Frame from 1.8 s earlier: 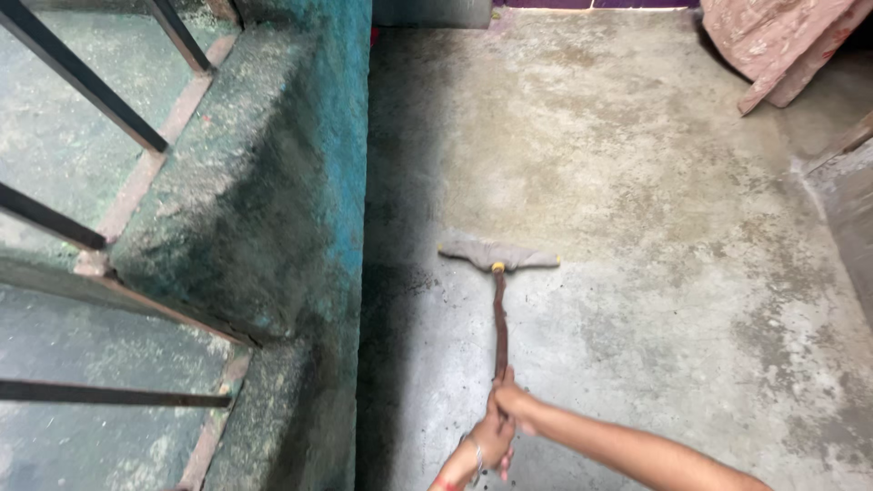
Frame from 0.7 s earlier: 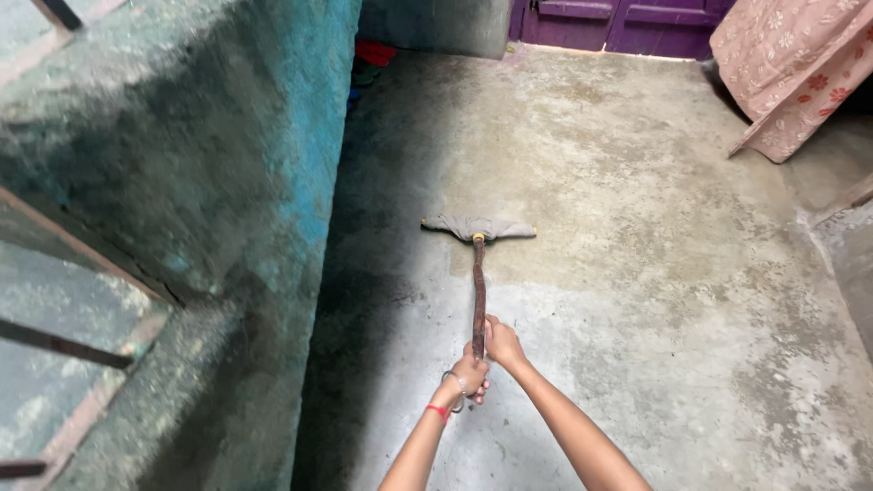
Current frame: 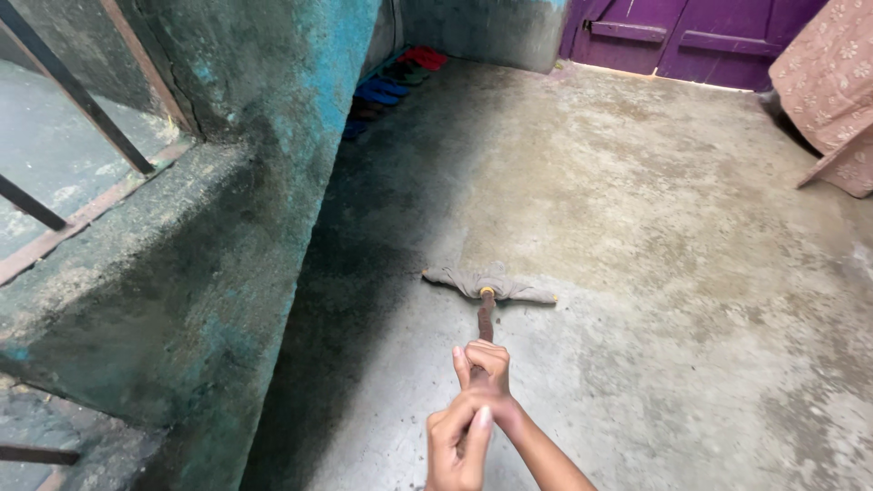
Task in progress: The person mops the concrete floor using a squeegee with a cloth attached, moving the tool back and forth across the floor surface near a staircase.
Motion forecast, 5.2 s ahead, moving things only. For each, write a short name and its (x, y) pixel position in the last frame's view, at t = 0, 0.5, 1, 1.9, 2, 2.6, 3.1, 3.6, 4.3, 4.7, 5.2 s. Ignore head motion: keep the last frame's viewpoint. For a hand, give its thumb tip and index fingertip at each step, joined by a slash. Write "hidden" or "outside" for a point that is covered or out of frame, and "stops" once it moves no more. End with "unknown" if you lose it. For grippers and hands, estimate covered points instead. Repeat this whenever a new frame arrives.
wooden-handled squeegee wrapped in grey cloth: (487, 303) (482, 204) (479, 213) (487, 280) (495, 266) (502, 216) (430, 293) (420, 290) (445, 193) (428, 214) (407, 311)
left hand: (486, 414)/(497, 409) (486, 273)/(480, 285) (478, 266)/(479, 287) (498, 381)/(480, 384) (507, 354)/(491, 365) (510, 283)/(500, 293) (436, 366)/(428, 387) (448, 376)/(431, 390) (454, 222)/(454, 224) (425, 244)/(427, 255) (374, 374)/(379, 400)
right hand: (454, 346)/(474, 368) (465, 252)/(482, 261) (468, 261)/(479, 262) (468, 313)/(485, 332) (476, 305)/(492, 320) (487, 267)/(494, 270) (410, 335)/(432, 348) (409, 329)/(429, 342) (455, 312)/(463, 292) (452, 310)/(467, 285) (367, 343)/(390, 358)

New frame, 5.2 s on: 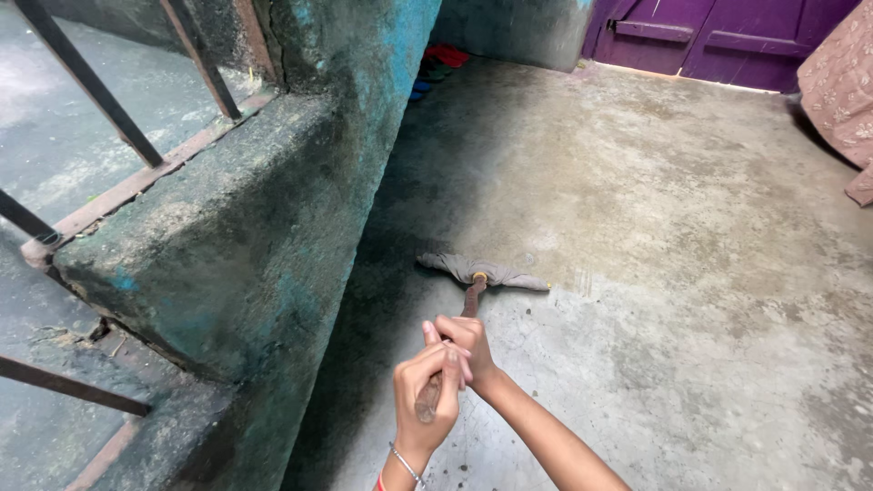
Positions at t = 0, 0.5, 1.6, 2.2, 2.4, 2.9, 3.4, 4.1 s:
wooden-handled squeegee wrapped in grey cloth: (476, 289) (489, 228) (539, 328) (572, 257) (586, 233) (609, 264) (658, 384) (701, 275)
left hand: (453, 350)/(457, 379) (488, 288)/(481, 302) (547, 419)/(524, 432) (572, 340)/(560, 353) (586, 303)/(576, 313) (623, 344)/(608, 357) outside (705, 338)/(689, 351)
right hand: (427, 326)/(452, 341) (461, 271)/(480, 286) (491, 374)/(518, 392) (535, 308)/(552, 324) (550, 281)/(566, 293) (575, 314)/(595, 331) (594, 437)/(623, 466) (663, 311)/(683, 326)

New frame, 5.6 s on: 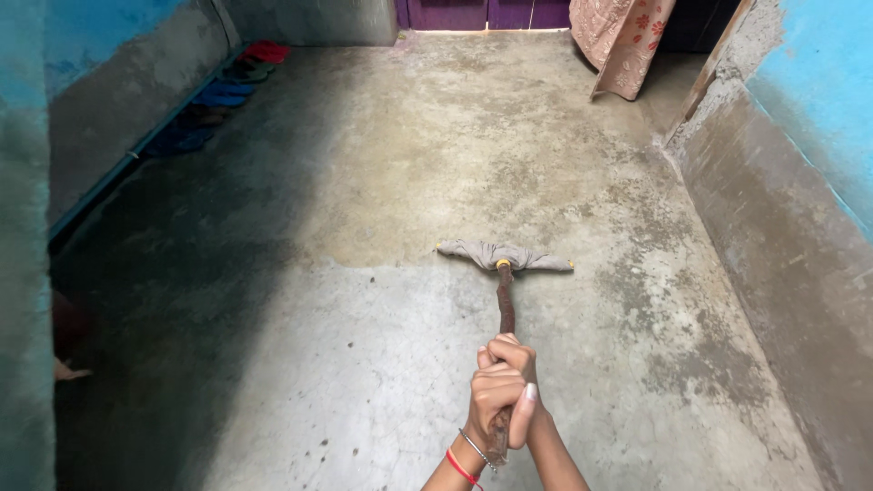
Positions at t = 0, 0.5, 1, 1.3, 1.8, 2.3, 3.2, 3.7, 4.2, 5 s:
wooden-handled squeegee wrapped in grey cloth: (505, 278) (531, 179) (560, 189) (588, 249) (620, 330) (612, 216) (683, 252) (767, 393) (725, 350) (723, 245)
left hand: (526, 391)/(514, 408) (553, 243)/(545, 249) (605, 263)/(591, 270) (633, 337)/(619, 346) (701, 469)/(658, 479) (627, 296)/(607, 305) (740, 353)/(726, 358) outside outside (810, 308)/(789, 297)
right hand: (482, 347)/(502, 362) (517, 230)/(531, 237) (551, 252)/(561, 245) (571, 310)/(585, 307) (600, 388)/(624, 407) (581, 267)/(599, 278) (670, 320)/(688, 319) (722, 475)/(748, 476) (675, 406)/(703, 425) (802, 358)/(821, 333)

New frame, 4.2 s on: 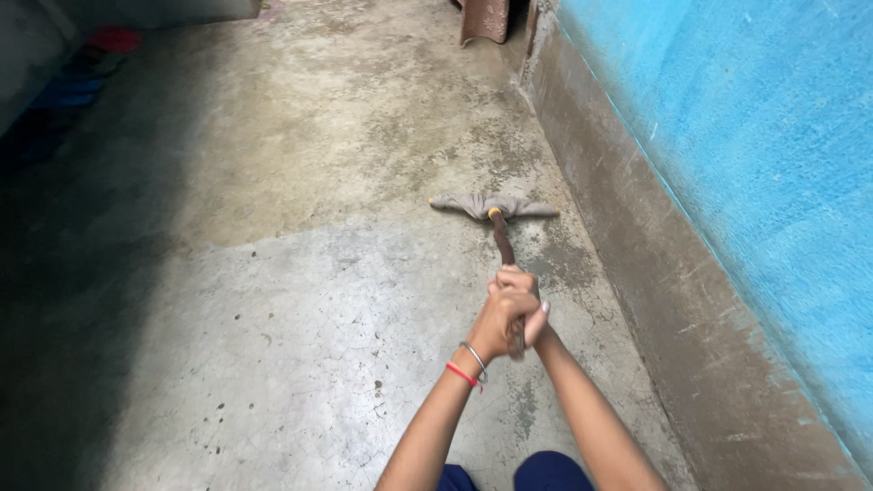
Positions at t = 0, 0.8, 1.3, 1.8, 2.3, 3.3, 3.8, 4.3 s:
wooden-handled squeegee wrapped in grey cloth: (499, 226) (519, 153) (514, 172) (530, 196) (522, 158) (549, 211) (545, 197) (530, 146)
left hand: (538, 307)/(529, 317) (581, 188)/(570, 184) (562, 249)/(553, 255) (580, 269)/(583, 254) (563, 226)/(566, 209) (612, 302)/(613, 283) (609, 290)/(609, 269) (577, 216)/(570, 205)
right hand: (489, 282)/(508, 291) (581, 228)/(590, 206) (546, 239)/(548, 216) (603, 258)/(579, 257) (564, 215)/(553, 228) (641, 283)/(621, 297) (634, 275)/(616, 290) (587, 203)/(576, 218)

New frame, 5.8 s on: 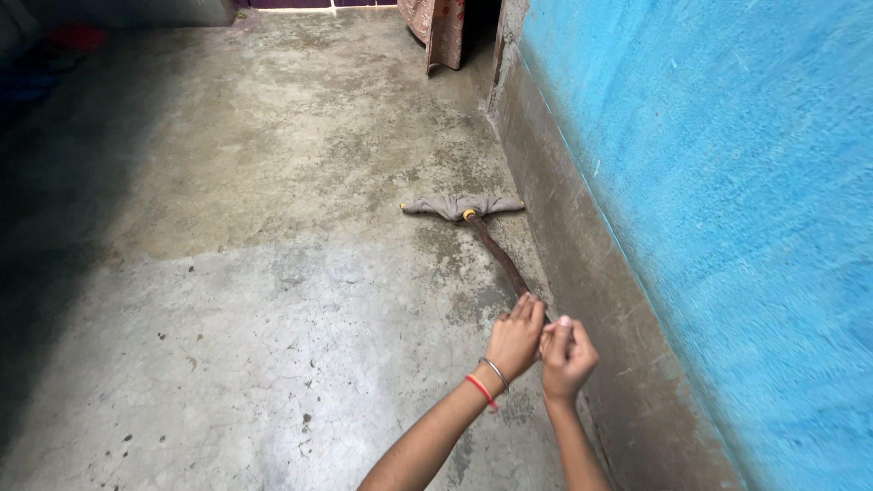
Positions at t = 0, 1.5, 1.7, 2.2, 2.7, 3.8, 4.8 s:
wooden-handled squeegee wrapped in grey cloth: (479, 229) (439, 270) (444, 244) (457, 193) (439, 231) (347, 278) (358, 304)
left hand: (543, 328)/(538, 306) (528, 343)/(511, 346) (527, 331)/(515, 330) (507, 264)/(500, 265) (465, 304)/(461, 309) (384, 390)/(379, 390) (416, 428)/(401, 427)
right hand: (564, 320)/(549, 332) (509, 347)/(494, 369) (507, 331)/(497, 348) (511, 295)/(515, 281) (490, 344)/(490, 305) (355, 339)/(365, 341) (364, 368)/(376, 372)

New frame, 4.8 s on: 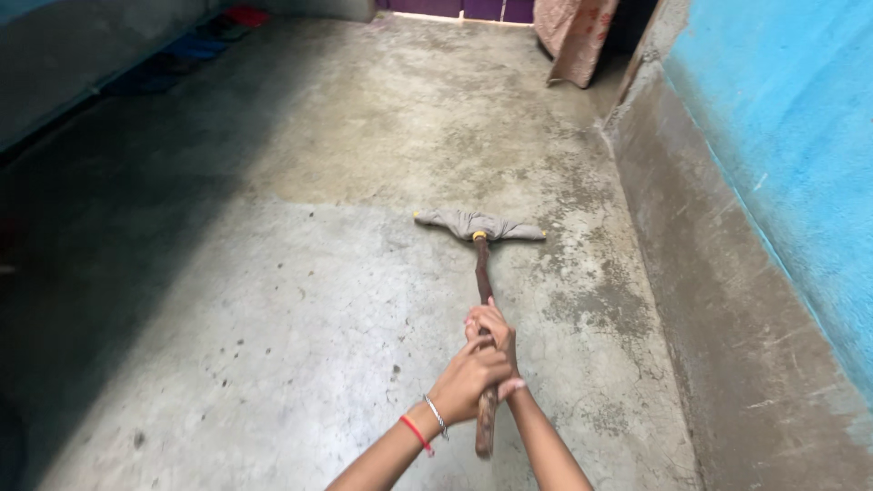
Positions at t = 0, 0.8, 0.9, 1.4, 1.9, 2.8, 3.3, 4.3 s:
wooden-handled squeegee wrapped in grey cloth: (482, 255) (394, 277) (382, 269) (389, 252) (418, 196) (347, 245) (377, 204) (317, 241)
left hand: (523, 388)/(504, 385) (426, 407)/(404, 413) (404, 422)/(376, 418) (400, 382)/(384, 393) (442, 281)/(429, 284) (368, 388)/(354, 376) (412, 281)/(399, 286) (387, 324)/(376, 330)
right hand: (468, 323)/(478, 330) (386, 342)/(395, 355) (382, 341)/(389, 359) (420, 312)/(421, 349) (438, 331)/(462, 306) (359, 308)/(373, 310) (400, 312)/(425, 288) (413, 286)/(408, 270)

